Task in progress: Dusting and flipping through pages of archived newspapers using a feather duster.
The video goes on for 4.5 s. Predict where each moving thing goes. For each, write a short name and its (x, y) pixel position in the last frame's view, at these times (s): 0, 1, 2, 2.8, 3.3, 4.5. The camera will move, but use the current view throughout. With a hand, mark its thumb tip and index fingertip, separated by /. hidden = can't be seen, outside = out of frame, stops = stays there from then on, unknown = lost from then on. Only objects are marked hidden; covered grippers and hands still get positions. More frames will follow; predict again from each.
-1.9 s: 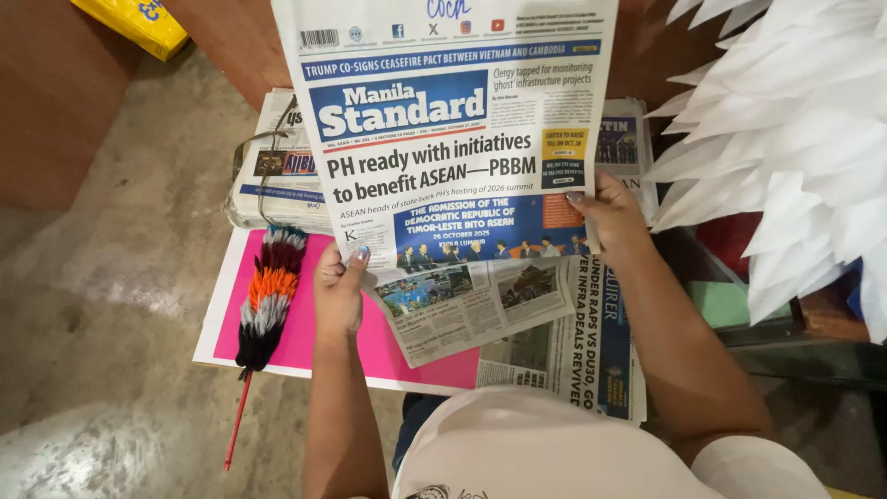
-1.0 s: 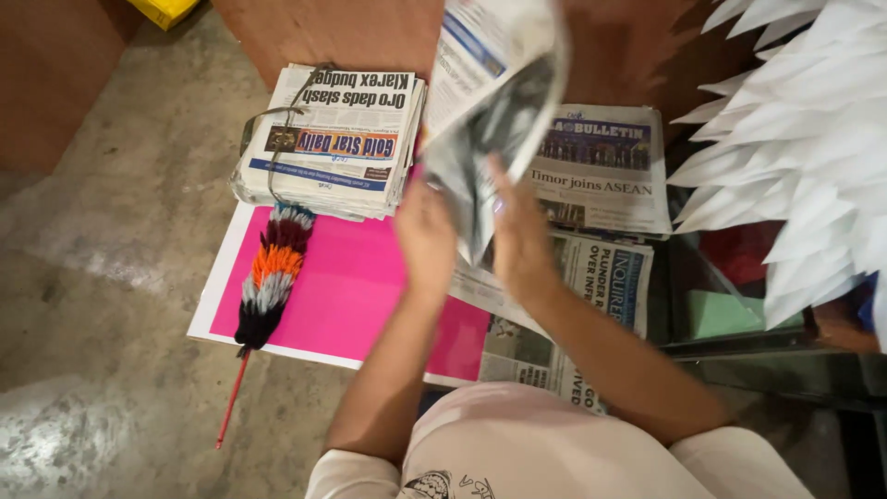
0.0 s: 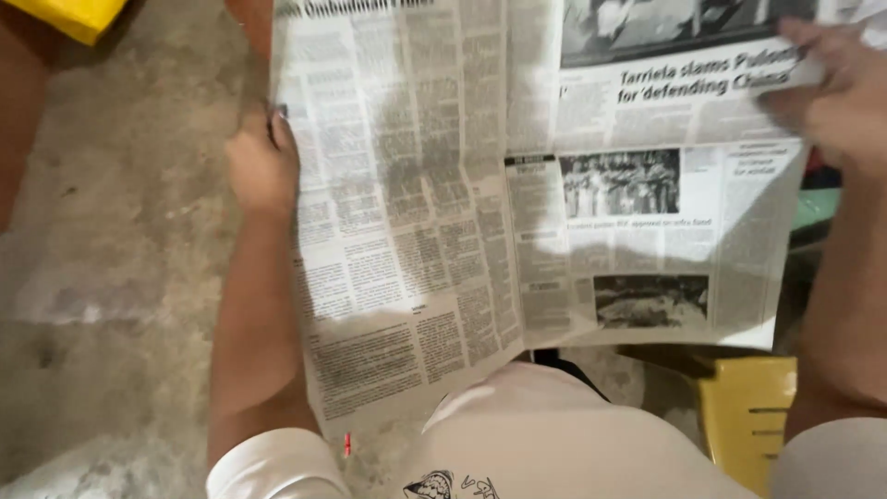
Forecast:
Manila Standard newspaper: (507, 164) (518, 186) (530, 192) (515, 185) (529, 186) (502, 201)
multicolored feather duster with red handle: (343, 256) (343, 256) (336, 284) (494, 275) (486, 277) (366, 323)
left hand: (276, 117)/(266, 104) (498, 186)/(483, 156) (348, 357)/(341, 372) (462, 366)/(456, 365) (468, 370)/(457, 363) (368, 414)/(358, 400)
right hand: (775, 102)/(803, 24) (702, 143)/(699, 118) (555, 300)/(548, 271) (702, 133)/(703, 144) (699, 127)/(719, 131) (715, 133)/(721, 116)

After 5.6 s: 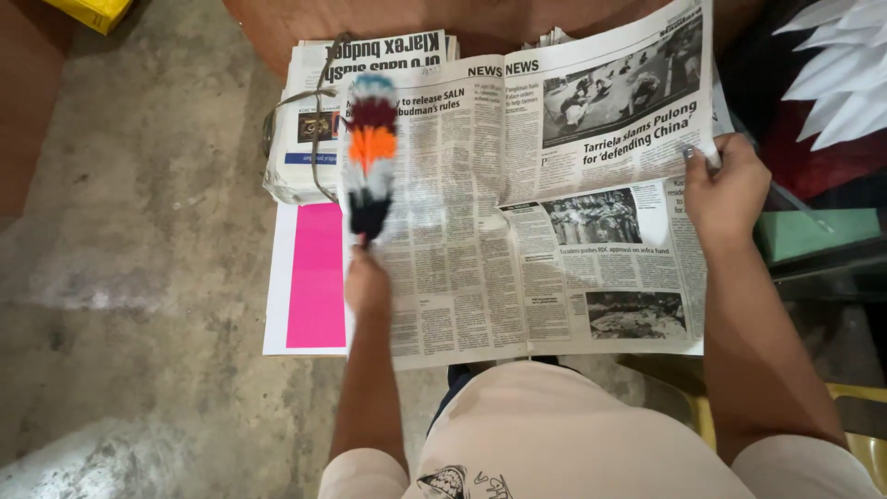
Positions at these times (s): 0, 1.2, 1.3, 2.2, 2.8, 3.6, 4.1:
Manila Standard newspaper: (504, 208) (549, 190) stops
multicolored feather duster with red handle: (370, 169) (638, 227) (629, 259) (733, 240) (692, 127) (484, 197) (341, 250)
left hand: (369, 255)/(363, 253) (540, 339)/(546, 301) (539, 343)/(547, 303) (529, 344)/(544, 306) (537, 343)/(547, 307) (549, 276)/(537, 270) (352, 331)/(334, 327)
right hand: (700, 157)/(710, 152) (649, 325)/(650, 317) (646, 363)/(652, 352) (698, 334)/(704, 329) (689, 206)/(693, 190) (554, 293)/(546, 272) (633, 266)/(633, 251)

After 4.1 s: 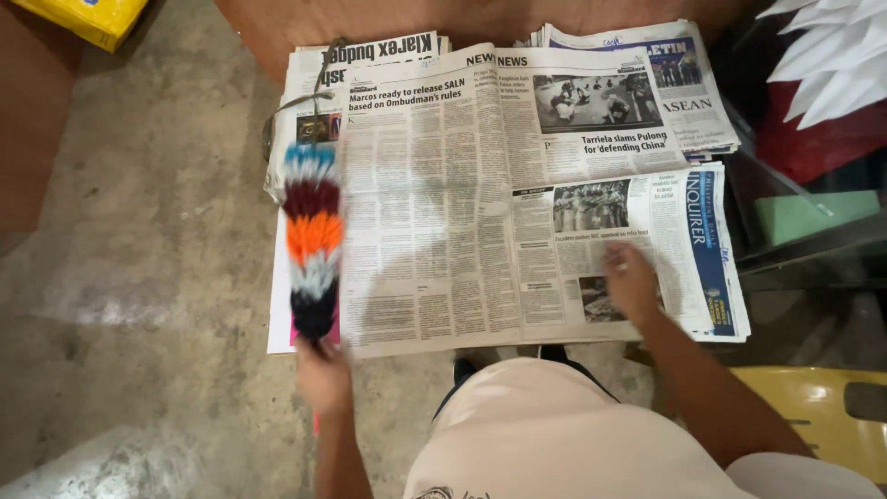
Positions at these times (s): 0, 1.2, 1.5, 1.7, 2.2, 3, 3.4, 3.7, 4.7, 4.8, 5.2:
Manila Standard newspaper: (513, 194) (522, 170) (528, 167) (531, 171) (475, 205) (423, 212) (437, 216) stops
multicolored feather duster with red handle: (315, 261) (300, 278) stops
left hand: (327, 341)/(309, 337) (508, 331)/(514, 296) (520, 287)/(517, 258) (551, 180)/(549, 159) (512, 167)/(502, 165) (502, 184)/(489, 174) (515, 194)/(500, 176) (515, 201)/(501, 183) (495, 202)/(489, 195) (472, 198)/(468, 194) (464, 183)/(459, 177)
right hand: (607, 264)/(607, 249) (692, 146)/(686, 148) (680, 126)/(687, 115) (615, 152)/(622, 139) (517, 204)/(520, 185) (519, 203)/(515, 194) (537, 204)/(526, 193) (539, 207)/(531, 194) (509, 208)/(521, 214) (509, 197)/(517, 202) (478, 188)/(491, 190)

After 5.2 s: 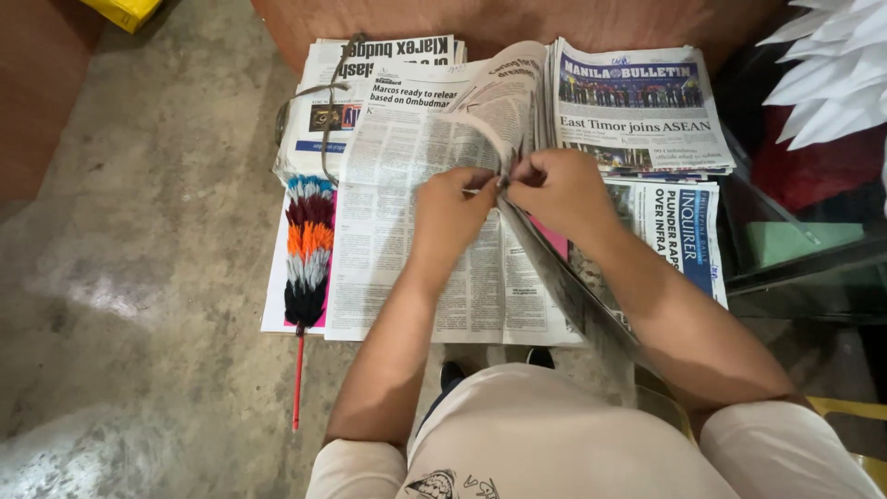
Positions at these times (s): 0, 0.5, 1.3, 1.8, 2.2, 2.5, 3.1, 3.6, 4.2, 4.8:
Manila Standard newspaper: (492, 205) (462, 215) (491, 203) (503, 212) (516, 218) (521, 215) (555, 200) (567, 166) (534, 167) (530, 178)
left hand: (498, 184)/(492, 178) (441, 186)/(438, 187) (433, 169)/(429, 171) (527, 152)/(518, 154) (555, 160)/(544, 167) (566, 165)/(567, 168) (605, 115)/(600, 136) (676, 113)/(648, 138) (602, 139)/(593, 148) (375, 162)/(370, 158)
right hand: (510, 190)/(522, 194) (454, 187)/(463, 187) (597, 120)/(604, 119) (550, 169)/(545, 160) (561, 201)/(566, 173) (578, 203)/(589, 171) (664, 191)/(660, 176) (692, 169)/(699, 158) (665, 157)/(664, 156) (707, 116)/(707, 104)

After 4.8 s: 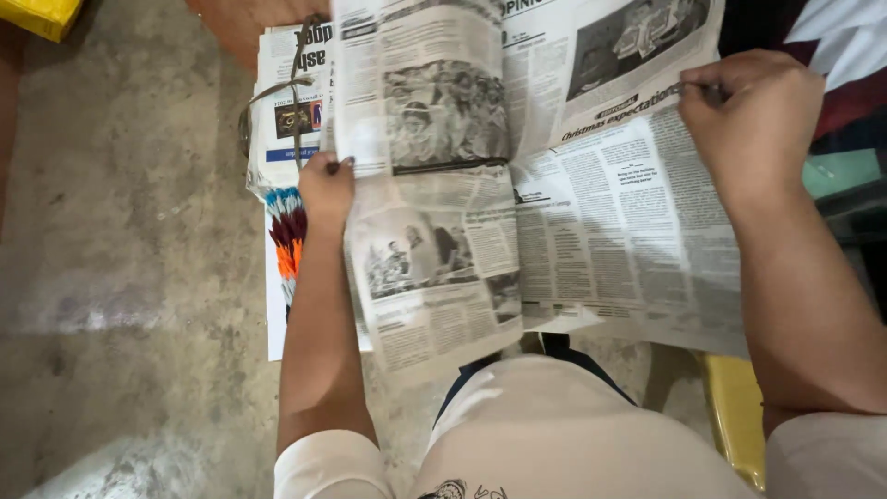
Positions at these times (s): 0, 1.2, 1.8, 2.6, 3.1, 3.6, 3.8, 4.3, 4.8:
Manila Standard newspaper: (513, 169) (485, 192) (481, 175) (513, 190) (515, 188) (516, 189) (515, 182) (451, 203) (438, 209)
left hand: (348, 165)/(341, 161) (351, 207)/(344, 201) (330, 176)/(327, 152) (510, 241)/(495, 177) (512, 248)/(500, 183) (519, 254)/(506, 186) (520, 253)/(511, 185) (524, 235)/(510, 207) (358, 187)/(378, 185)
right hand: (699, 87)/(698, 73) (637, 126)/(615, 112) (688, 97)/(698, 55) (684, 124)/(707, 146) (721, 120)/(728, 120) (676, 114)/(699, 139) (600, 110)/(625, 123) (437, 144)/(453, 144) (374, 193)/(385, 191)

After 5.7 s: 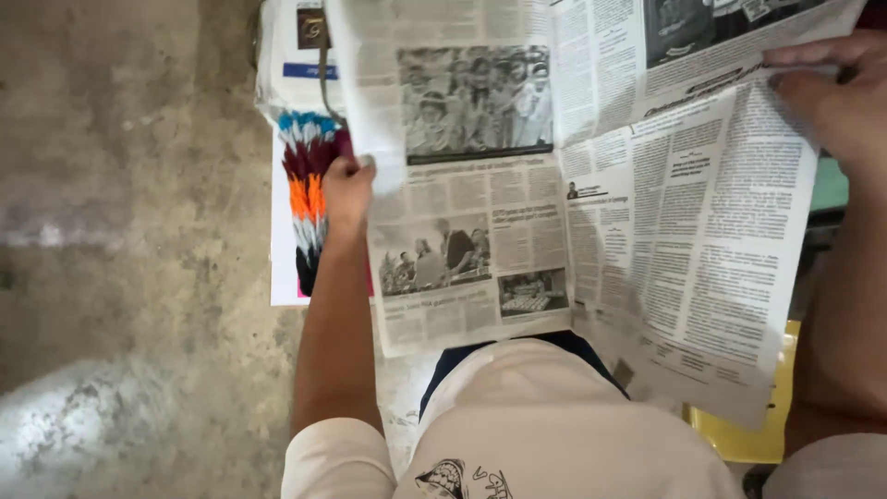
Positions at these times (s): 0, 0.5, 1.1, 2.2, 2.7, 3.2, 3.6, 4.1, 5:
Manila Standard newspaper: (561, 155) (569, 162) (566, 163) (505, 159) (510, 172) (531, 160) (536, 169) (541, 158) (534, 162)
multicolored feather duster with red handle: (308, 222) (308, 222) (291, 225) (446, 255) (408, 198) (361, 159) (448, 90) (369, 75) (569, 212)
left hand: (367, 165)/(363, 176) (361, 156)/(345, 135) (326, 320)/(320, 322) (420, 366)/(409, 355) (392, 331)/(376, 322) (344, 273)/(334, 257) (412, 188)/(403, 178) (357, 170)/(335, 167) (551, 287)/(548, 244)
right hand: (792, 81)/(784, 54) (757, 107)/(758, 80) (744, 91)/(737, 61) (653, 52)/(632, 19) (679, 75)/(661, 51) (730, 90)/(710, 72) (726, 107)/(710, 81) (757, 108)/(741, 83) (605, 339)/(607, 298)

